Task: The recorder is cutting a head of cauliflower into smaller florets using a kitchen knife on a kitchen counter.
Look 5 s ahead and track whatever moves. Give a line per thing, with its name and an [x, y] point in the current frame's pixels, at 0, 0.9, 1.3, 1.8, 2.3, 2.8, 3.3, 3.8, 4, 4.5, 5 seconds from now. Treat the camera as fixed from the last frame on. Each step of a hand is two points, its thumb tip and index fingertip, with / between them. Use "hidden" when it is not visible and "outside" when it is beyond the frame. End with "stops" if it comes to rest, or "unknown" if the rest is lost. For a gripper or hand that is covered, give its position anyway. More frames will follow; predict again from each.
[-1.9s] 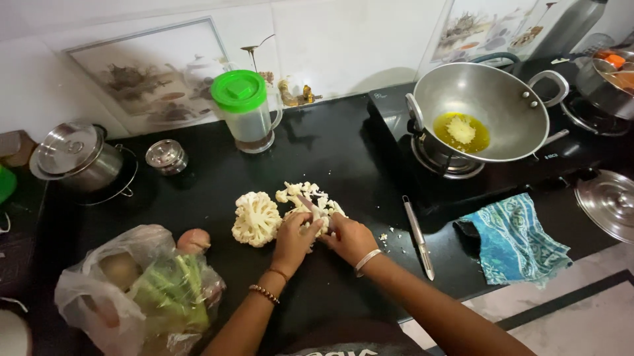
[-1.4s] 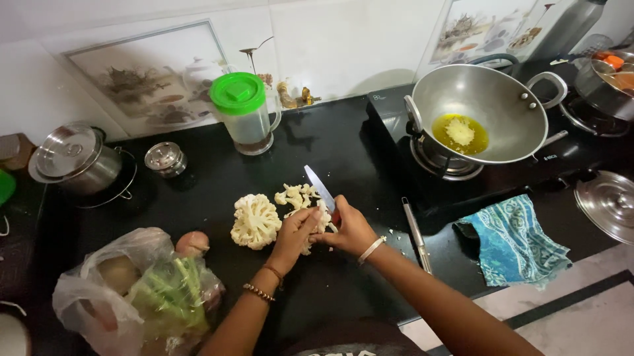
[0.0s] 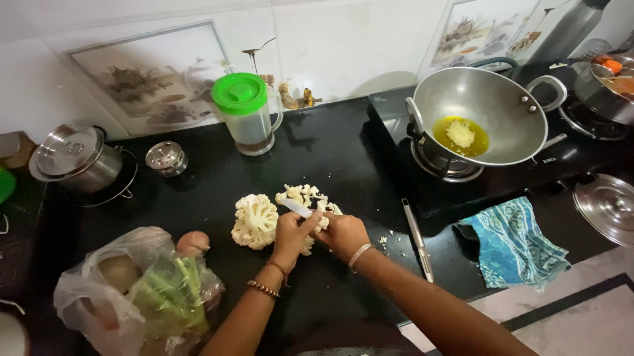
knife with green and red handle: [311, 216] [323, 201] [338, 195] [339, 214] [332, 200] [329, 197] [326, 203] [314, 207] [312, 212] [311, 214] [319, 208]
small cauliflower floret: [322, 222] [295, 199] hidden hidden hidden hidden hidden hidden hidden hidden hidden
small cauliflower floret: [307, 245] [307, 245] [307, 245] [311, 234] [317, 214] [320, 216] [321, 216] [319, 214] [319, 216] stops
left hand: [320, 214]/[321, 219] [299, 200]/[303, 205] [292, 207]/[293, 198] [315, 242]/[309, 225] [313, 222]/[317, 201] [314, 214]/[321, 204] [319, 219]/[323, 207] [320, 219]/[318, 216] [319, 219]/[315, 216] [318, 219]/[315, 220] [320, 224]/[309, 226]
right hand: [310, 230]/[321, 222] [325, 215]/[334, 208] [338, 207]/[339, 195] [336, 221]/[342, 221] [337, 210]/[337, 217] [312, 238]/[331, 204] [312, 237]/[334, 222] [314, 231]/[326, 228] [314, 234]/[327, 231] [317, 233]/[331, 229] [326, 218]/[324, 224]

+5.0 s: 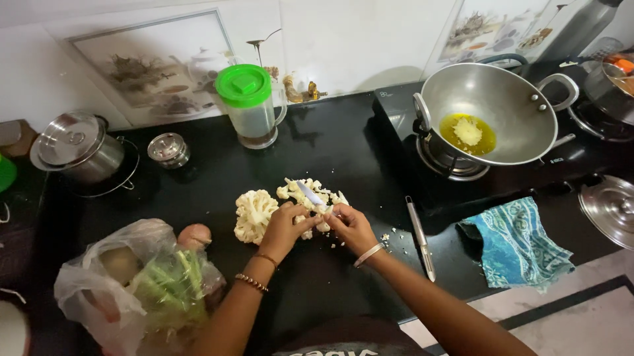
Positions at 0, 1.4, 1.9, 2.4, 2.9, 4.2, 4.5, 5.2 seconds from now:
knife with green and red handle: [320, 204] [340, 204] [344, 200] [345, 206] [371, 209] [402, 224] [399, 223] [340, 203]
small cauliflower floret: [321, 217] [329, 210] [337, 208] [339, 212] [344, 208] [299, 189] hidden hidden
left hand: [321, 220]/[309, 222] [334, 215]/[335, 208] [340, 212]/[339, 207] [343, 214]/[339, 209] [343, 215]/[347, 203] [302, 190]/[299, 184] [300, 197]/[300, 193] [269, 219]/[260, 201]
right hand: [327, 215]/[325, 220] [342, 215]/[340, 188] [347, 212]/[345, 184] [348, 213]/[341, 193] [376, 216]/[367, 198] [394, 235]/[397, 234] [390, 235]/[392, 232] [343, 220]/[344, 200]

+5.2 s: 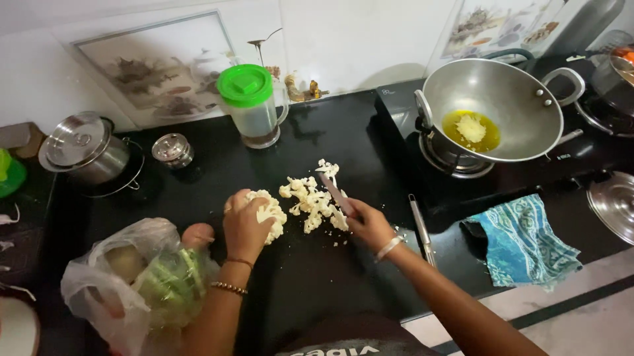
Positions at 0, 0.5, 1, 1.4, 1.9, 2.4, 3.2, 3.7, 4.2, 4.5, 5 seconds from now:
knife with green and red handle: [344, 204] [311, 185] [337, 177] [326, 224] [330, 238] [321, 238] [304, 235] [295, 233] [286, 250] [285, 240] [330, 236]
cauliflower head: [265, 216] [256, 230] [269, 228] [268, 237] [271, 229] [285, 226] [278, 235] [282, 227] [274, 225] [271, 223] [262, 236]
left hand: [274, 219]/[264, 201] [264, 234]/[262, 219] [276, 226]/[269, 204] [266, 227]/[250, 210] [283, 243]/[263, 204] [287, 240]/[282, 206] [290, 246]/[276, 215] [278, 227]/[284, 218] [258, 218]/[264, 213] [253, 214]/[259, 209] [253, 211]/[258, 209]
right hand: [347, 220]/[348, 201] [312, 195]/[316, 188] [329, 188]/[330, 185] [331, 238]/[327, 229] [340, 252]/[334, 232] [327, 244]/[322, 231] [299, 223]/[310, 222] [302, 241]/[310, 240] [293, 266]/[288, 241] [296, 258]/[286, 235] [341, 255]/[337, 256]

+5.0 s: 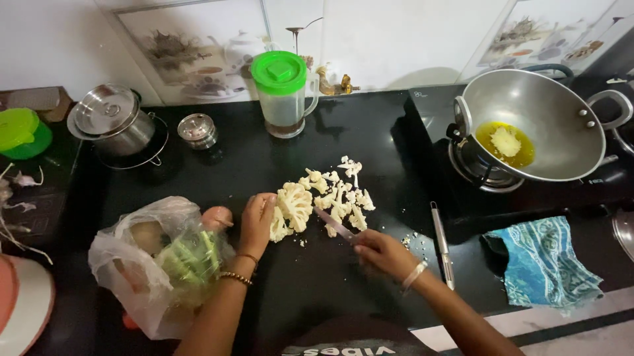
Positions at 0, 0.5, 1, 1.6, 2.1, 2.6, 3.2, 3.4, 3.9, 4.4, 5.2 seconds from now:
knife with green and red handle: [346, 233] [343, 272] [357, 277] stops
cauliflower head: [278, 225] [283, 234] [243, 230] [252, 227] stops
large cauliflower chunk: [295, 205] [300, 210] [307, 212] [311, 208] [318, 207] [323, 210] [319, 209] [320, 213] [324, 212] [316, 203] [299, 196]
medium cauliflower floret: hidden hidden hidden hidden hidden hidden hidden hidden [340, 216] [350, 209] [348, 202]
left hand: [271, 199]/[275, 198] [294, 218]/[283, 198] [290, 216]/[287, 196] [302, 213]/[300, 194] [309, 212]/[316, 196] [312, 209]/[322, 194] [312, 202]/[315, 194] [316, 206]/[322, 198] [318, 207]/[324, 199] [303, 199]/[306, 191] [340, 200]/[342, 197]
right hand: [355, 253]/[350, 254] [344, 268]/[345, 255] [319, 209]/[311, 194] [316, 206]/[315, 196] [326, 207]/[327, 201] [331, 205]/[330, 196] [323, 211]/[328, 197] [325, 214]/[330, 197] [324, 210]/[331, 216] [345, 204]/[344, 215] [357, 200]/[347, 197]

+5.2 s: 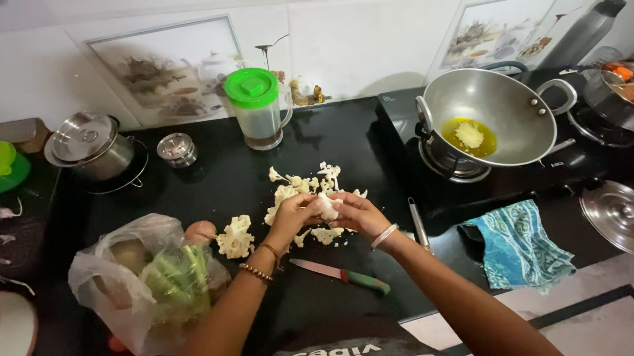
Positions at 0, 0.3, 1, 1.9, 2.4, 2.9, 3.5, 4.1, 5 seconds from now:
knife with green and red handle: [340, 274] [340, 274] [335, 273] [332, 198] [328, 194] [315, 202] [324, 192] [333, 196] [330, 193]
medium cauliflower floret: [328, 206] [327, 209] [309, 208] [310, 206] [318, 207] [319, 208] [310, 217] [305, 208] [317, 213]
left hand: [320, 203]/[322, 201] [324, 209]/[326, 208] [306, 202]/[315, 201] [299, 181]/[314, 193] [313, 184]/[322, 186] [308, 186]/[330, 198] [301, 197]/[315, 208] [297, 193]/[316, 187] [311, 200]/[316, 196]
right hand: [336, 202]/[326, 201] [329, 215]/[326, 205] [342, 285]/[341, 264] [329, 208]/[333, 208] [308, 226]/[331, 210] [312, 219]/[317, 218] [322, 213]/[335, 207] [317, 219]/[334, 208] [309, 237]/[333, 204]

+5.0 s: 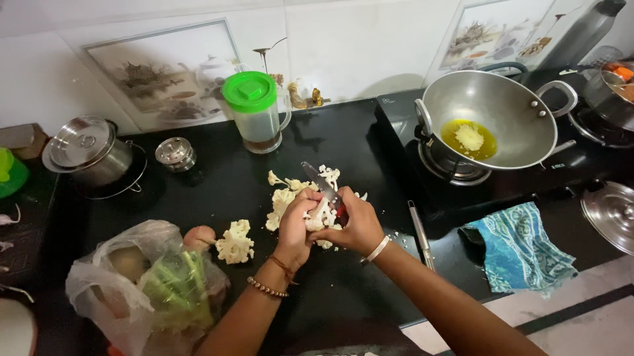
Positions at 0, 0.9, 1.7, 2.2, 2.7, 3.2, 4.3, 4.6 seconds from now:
knife with green and red handle: [332, 196] [314, 211] [332, 199] [335, 208] [335, 205] [326, 202] [329, 188] [330, 197]
large cauliflower chunk: [279, 207] [279, 207] [279, 207] [282, 211] [289, 210] [304, 211] [313, 211] [313, 219]
left hand: [313, 202]/[318, 198] [316, 195]/[325, 189] [297, 199]/[302, 199] [280, 203]/[271, 195] [291, 216]/[276, 198] [307, 211]/[304, 195] [300, 210]/[306, 208] [308, 214]/[311, 215]
right hand: [311, 239]/[335, 206] [314, 233]/[321, 220] [331, 216]/[344, 207] [334, 218]/[338, 216] [326, 218]/[332, 214] [315, 216]/[319, 211] [328, 201]/[326, 204] [322, 215]/[320, 210]

